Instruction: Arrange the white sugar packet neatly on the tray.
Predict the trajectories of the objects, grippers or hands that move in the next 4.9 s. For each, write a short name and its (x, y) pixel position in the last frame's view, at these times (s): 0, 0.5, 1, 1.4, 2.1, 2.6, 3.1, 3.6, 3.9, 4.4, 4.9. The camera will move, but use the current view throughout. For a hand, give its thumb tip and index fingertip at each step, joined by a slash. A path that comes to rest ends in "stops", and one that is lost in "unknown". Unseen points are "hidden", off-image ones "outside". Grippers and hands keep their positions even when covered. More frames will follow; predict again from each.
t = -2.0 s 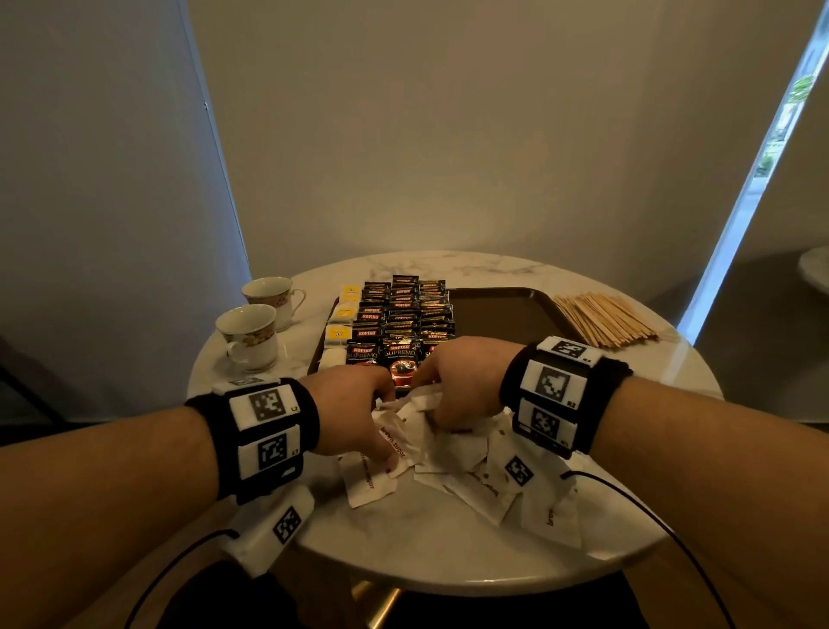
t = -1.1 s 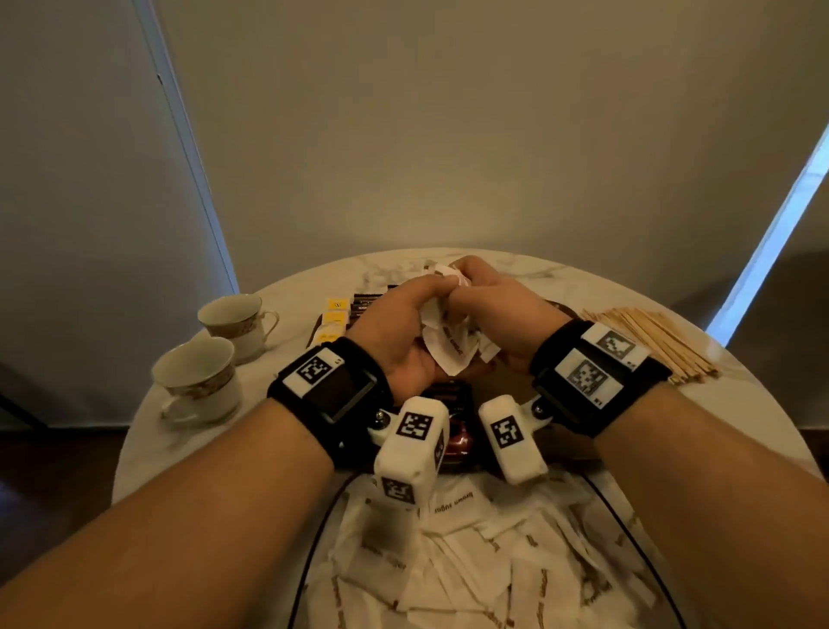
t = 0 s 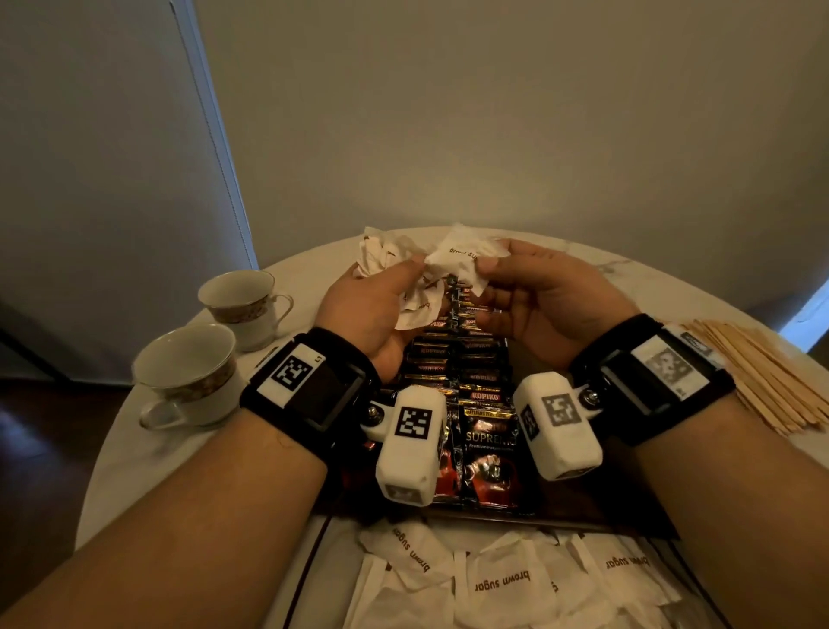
bunch of white sugar packets: (395, 270) (400, 260) (401, 261) (390, 254) (383, 251) (385, 258) (396, 262) (424, 275) (414, 275) (389, 262) (398, 256)
white sugar packet: (464, 254) (464, 258) (464, 277) (459, 255) (520, 295) stops
white sugar packet: hidden hidden hidden hidden hidden hidden hidden hidden (459, 287) (468, 255) (460, 265)
left hand: (425, 260)/(428, 259) (452, 280)/(425, 246) (450, 289)/(423, 249) (430, 270)/(404, 247) (423, 266)/(397, 245) (421, 280)/(402, 254) (430, 288)/(414, 259) (449, 299)/(459, 290) (450, 291)/(454, 283) (412, 268)/(407, 267) (453, 298)/(433, 258)
right hand: (480, 268)/(467, 256) (458, 277)/(451, 277) (464, 258)/(459, 264) (466, 272)/(475, 269) (541, 304)/(539, 298) (544, 291)/(540, 293) (538, 283)/(534, 291) (481, 252)/(468, 269) (469, 287)/(481, 279) (487, 259)/(472, 246) (461, 282)/(462, 278)

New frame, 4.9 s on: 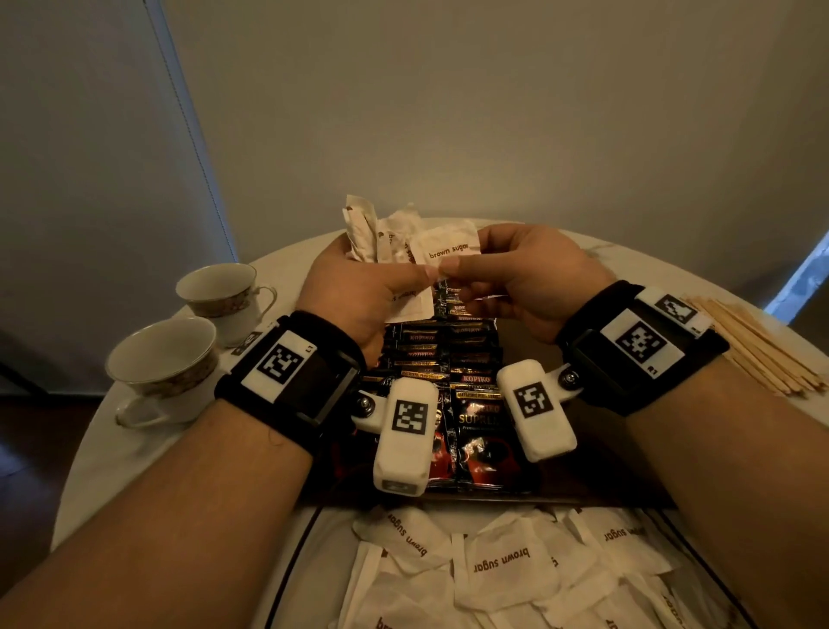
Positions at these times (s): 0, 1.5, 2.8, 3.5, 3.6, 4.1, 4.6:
bunch of white sugar packets: (382, 240) (366, 240) (369, 242) (360, 230) stops
white sugar packet: (446, 246) (505, 289) hidden hidden hidden (509, 278) (509, 278)
white sugar packet: hidden hidden (449, 240) (428, 238) (432, 237) (517, 291) (510, 294)
left hand: (440, 280)/(418, 242) (409, 265)/(390, 243) (404, 233)/(404, 239) (419, 249)/(393, 229) (416, 249)/(393, 231) (406, 250)/(386, 236) (404, 248)/(382, 234)
right hand: (447, 264)/(448, 260) (529, 283)/(524, 288) (444, 236)/(437, 226) (449, 250)/(448, 245) (455, 251)/(455, 245) (538, 300)/(537, 299) (539, 294)/(533, 295)

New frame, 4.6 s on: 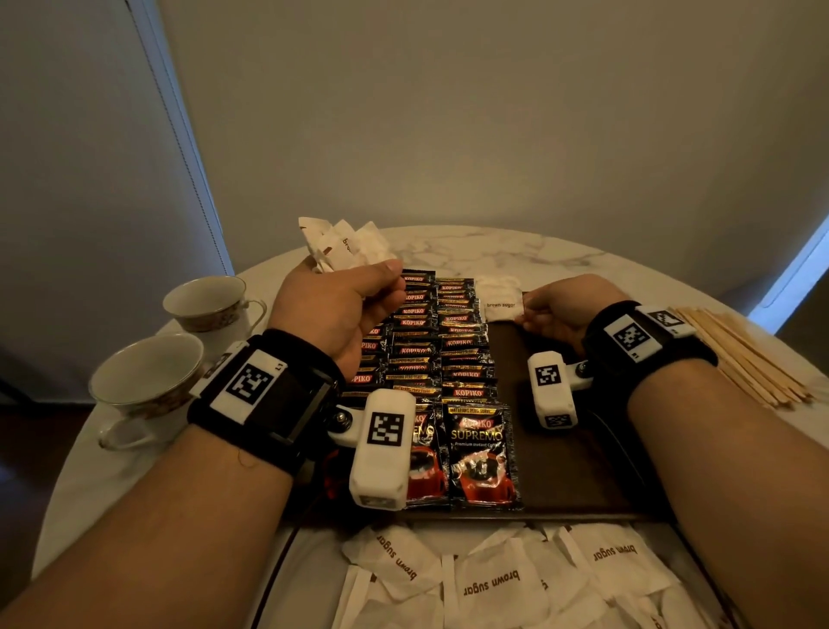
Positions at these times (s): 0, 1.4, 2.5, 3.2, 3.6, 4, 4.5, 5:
bunch of white sugar packets: (346, 246) (411, 290) (356, 268) (359, 269) (408, 297) (450, 349) (401, 287) (410, 287)
white sugar packet: hidden (474, 313) (515, 305) (502, 308) stops
white sugar packet: hidden hidden hidden hidden hidden (473, 328) (503, 310) (476, 306)
left hand: (394, 263)/(372, 249) (463, 292)/(456, 293) (393, 271)/(393, 276) (391, 280)/(396, 281) (429, 323)/(443, 314) (468, 381)/(492, 357) (443, 288)/(449, 296) (457, 303)/(448, 290)
right hand: (530, 305)/(524, 306) (477, 297)/(474, 300) (540, 308)/(538, 308) (530, 305)/(526, 311) (513, 293)/(506, 300) (466, 315)/(465, 321) (510, 284)/(493, 289) (474, 324)/(469, 314)

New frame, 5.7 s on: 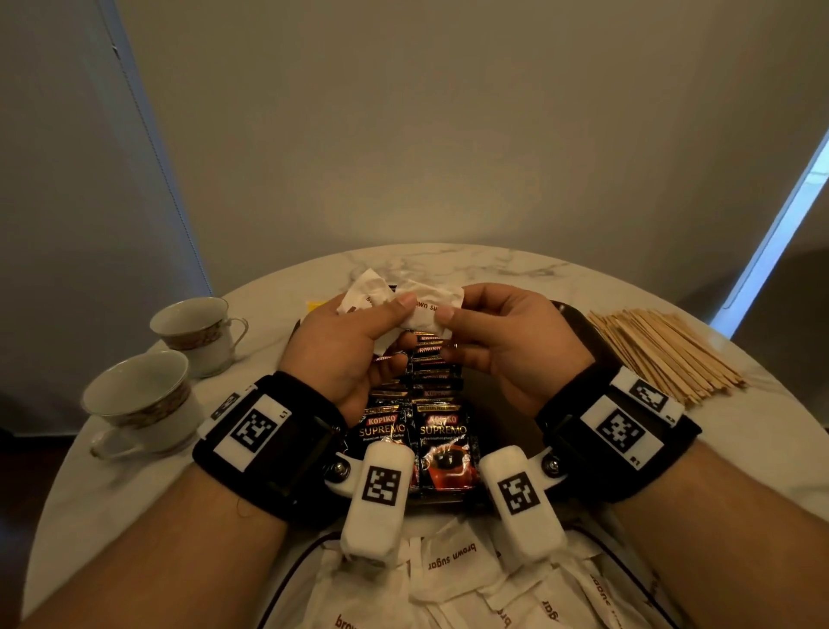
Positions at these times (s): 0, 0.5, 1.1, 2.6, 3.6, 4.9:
bunch of white sugar packets: (368, 296) (352, 293) (356, 294) (377, 302) (349, 294) (345, 292)
white sugar packet: (430, 307) (484, 325) (469, 322) hidden (473, 327) hidden
white sugar packet: hidden hidden hidden (446, 314) (489, 297) (473, 329)
left hand: (410, 295)/(406, 296) (387, 293)/(388, 297) (385, 302)/(390, 303) (422, 316)/(418, 308) (393, 305)/(386, 299) (383, 300)/(383, 296)
right hand: (442, 314)/(443, 308) (496, 328)/(501, 332) (489, 317)/(487, 321) (441, 320)/(435, 312) (511, 314)/(509, 306) (498, 297)/(488, 295)

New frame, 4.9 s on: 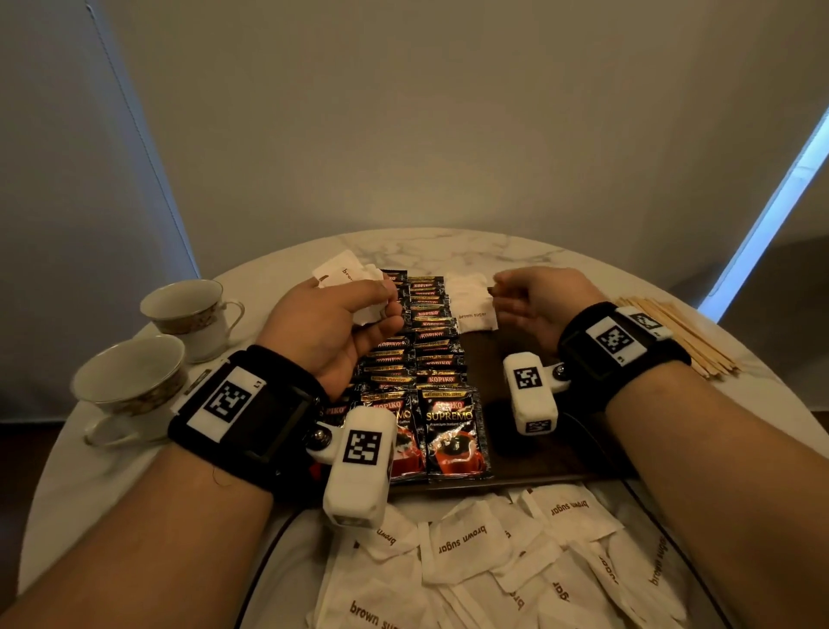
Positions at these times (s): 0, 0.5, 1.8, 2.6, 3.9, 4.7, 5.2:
bunch of white sugar packets: (350, 276) (350, 279) (405, 312) (389, 305) (360, 278) (381, 295) (380, 293)
white sugar packet: hidden hidden (444, 297) (446, 300) (480, 323) (475, 325) hidden
left hand: (389, 285)/(388, 281) (375, 288)/(377, 280) (451, 331)/(442, 304) (429, 292)/(417, 297) (382, 287)/(365, 267) (392, 325)/(388, 281) (428, 297)/(411, 289)
right hand: (500, 284)/(490, 282) (508, 244)/(505, 264) (449, 301)/(445, 306) (443, 315)/(445, 304) (499, 323)/(499, 325) (489, 318)/(486, 324) (434, 330)/(432, 307)

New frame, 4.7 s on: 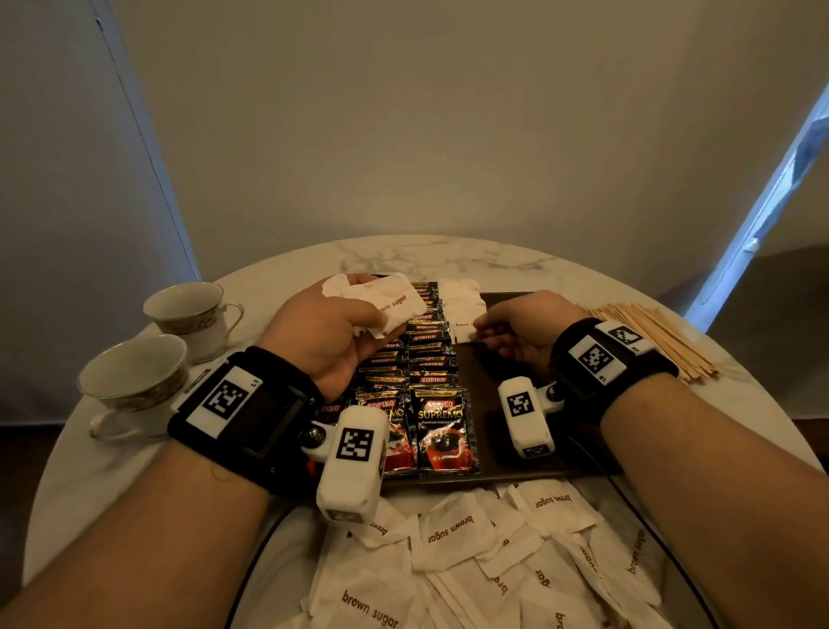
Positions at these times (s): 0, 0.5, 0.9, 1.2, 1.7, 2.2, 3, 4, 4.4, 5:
bunch of white sugar packets: (376, 298) (375, 296) (379, 297) (375, 295) (361, 295) (349, 288) (364, 306) (369, 298) (378, 307) (362, 299)
white sugar packet: hidden (439, 311) (442, 301) (433, 309) (479, 309) (477, 332) (465, 336) hidden hidden hidden
white sugar packet: hidden hidden hidden hidden hidden hidden hidden (431, 325) (428, 308) (482, 333)
left hand: (386, 326)/(383, 285) (421, 300)/(405, 292) (427, 333)/(411, 288) (421, 320)/(412, 290) (394, 298)/(376, 278) (373, 291)/(363, 272) (369, 319)/(373, 292) (422, 295)/(417, 298) (431, 327)/(419, 293) (405, 308)/(405, 296)
right hand: (480, 322)/(477, 327) (426, 331)/(424, 310) (436, 317)/(433, 306) (446, 303)/(443, 305) (489, 314)/(488, 307) (492, 334)/(493, 331) (474, 324)/(466, 326) (441, 307)/(437, 310) (445, 314)/(443, 314) (501, 339)/(498, 329)

